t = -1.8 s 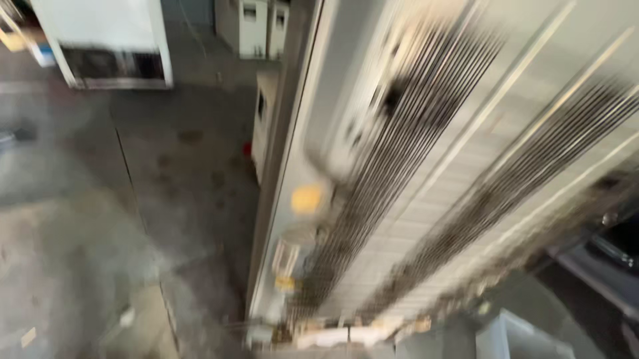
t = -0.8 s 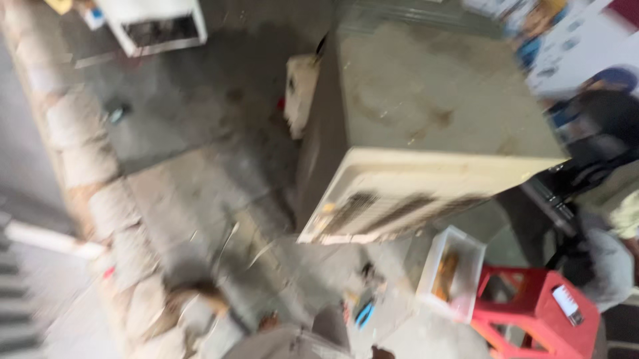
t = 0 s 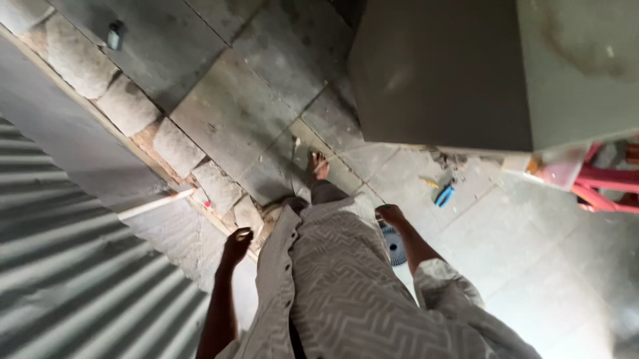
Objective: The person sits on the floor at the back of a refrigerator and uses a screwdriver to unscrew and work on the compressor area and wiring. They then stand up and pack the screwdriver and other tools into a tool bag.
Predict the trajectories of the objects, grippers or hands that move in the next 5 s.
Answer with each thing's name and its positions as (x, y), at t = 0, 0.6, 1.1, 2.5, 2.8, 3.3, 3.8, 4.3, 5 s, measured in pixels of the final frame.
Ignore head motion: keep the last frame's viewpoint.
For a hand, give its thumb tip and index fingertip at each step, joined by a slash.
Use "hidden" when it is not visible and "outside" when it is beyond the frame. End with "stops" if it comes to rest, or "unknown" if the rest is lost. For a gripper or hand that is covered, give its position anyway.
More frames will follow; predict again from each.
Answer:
green-handled screwdriver: (380, 218) (344, 145) (284, 133) outside outside outside outside outside hidden
left hand: (255, 227)/(254, 223) (220, 189)/(221, 188) (65, 12)/(70, 11) outside outside outside outside outside outside
right hand: (361, 211)/(367, 212) (336, 130)/(337, 134) (272, 120)/(279, 122) outside outside outside outside outside outside

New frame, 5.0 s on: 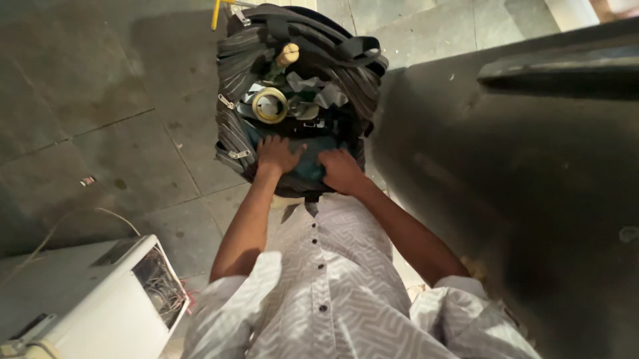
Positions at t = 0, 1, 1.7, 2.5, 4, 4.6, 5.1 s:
green-handled screwdriver: hidden (303, 130) (311, 149) (295, 106) (346, 52) (332, 117) (325, 144)
wooden-handled hammer: (283, 63) (283, 63) (283, 63) (283, 63) (283, 63) (283, 63) (290, 116)
grey cloth rag: (319, 92) (338, 113) (332, 122) stops
left hand: (311, 144)/(289, 138) (305, 163)/(288, 136) (304, 161)/(294, 132) (299, 162)/(289, 135) (298, 151)/(292, 132) (315, 92)/(301, 90) (312, 94)/(304, 101)
right hand: (323, 171)/(317, 162) (309, 134)/(310, 129) (313, 153)/(314, 144) (296, 116)/(300, 107) (347, 52)/(348, 21) (336, 124)/(335, 111) (329, 140)/(328, 130)

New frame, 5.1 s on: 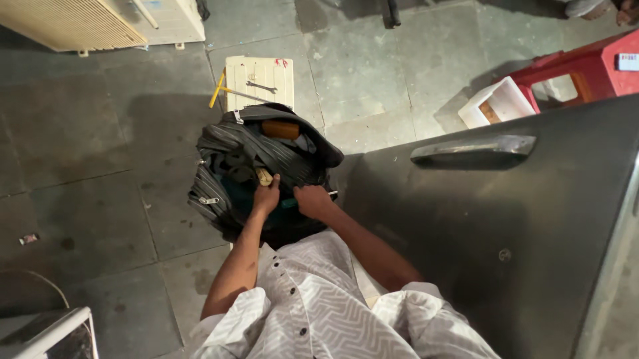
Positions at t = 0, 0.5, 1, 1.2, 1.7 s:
green-handled screwdriver: (291, 203) (310, 174) (330, 151) (319, 153) (320, 166)
wooden-handled hammer: (263, 177) (268, 171) (254, 187) (259, 184) (259, 184)
left hand: (282, 162)/(276, 168) (278, 148)/(283, 163) (267, 198)/(252, 188) (280, 218)/(273, 214) (298, 164)/(297, 177)
right hand: (294, 200)/(294, 191) (290, 174)/(296, 176) (309, 155)/(319, 155) (298, 152)/(316, 142) (297, 161)/(307, 163)

